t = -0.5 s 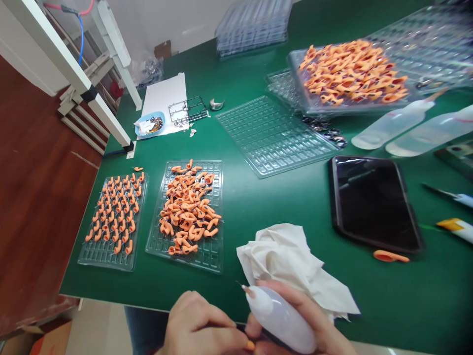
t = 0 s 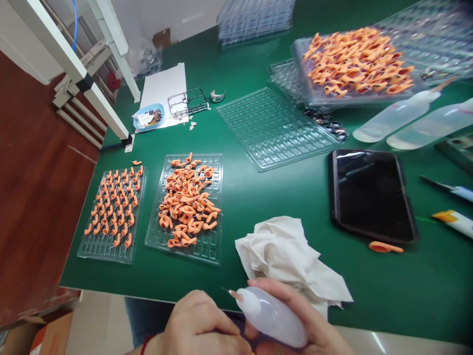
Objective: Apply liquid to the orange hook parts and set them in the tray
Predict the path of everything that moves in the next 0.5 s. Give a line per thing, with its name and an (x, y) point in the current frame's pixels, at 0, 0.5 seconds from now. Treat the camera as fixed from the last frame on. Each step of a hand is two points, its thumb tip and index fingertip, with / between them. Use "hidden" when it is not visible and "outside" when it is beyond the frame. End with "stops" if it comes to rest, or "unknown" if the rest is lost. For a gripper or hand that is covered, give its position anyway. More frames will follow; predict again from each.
small orange hook part: (243, 319) (240, 307)
left hand: outside/(253, 354) (233, 304)/(242, 305)

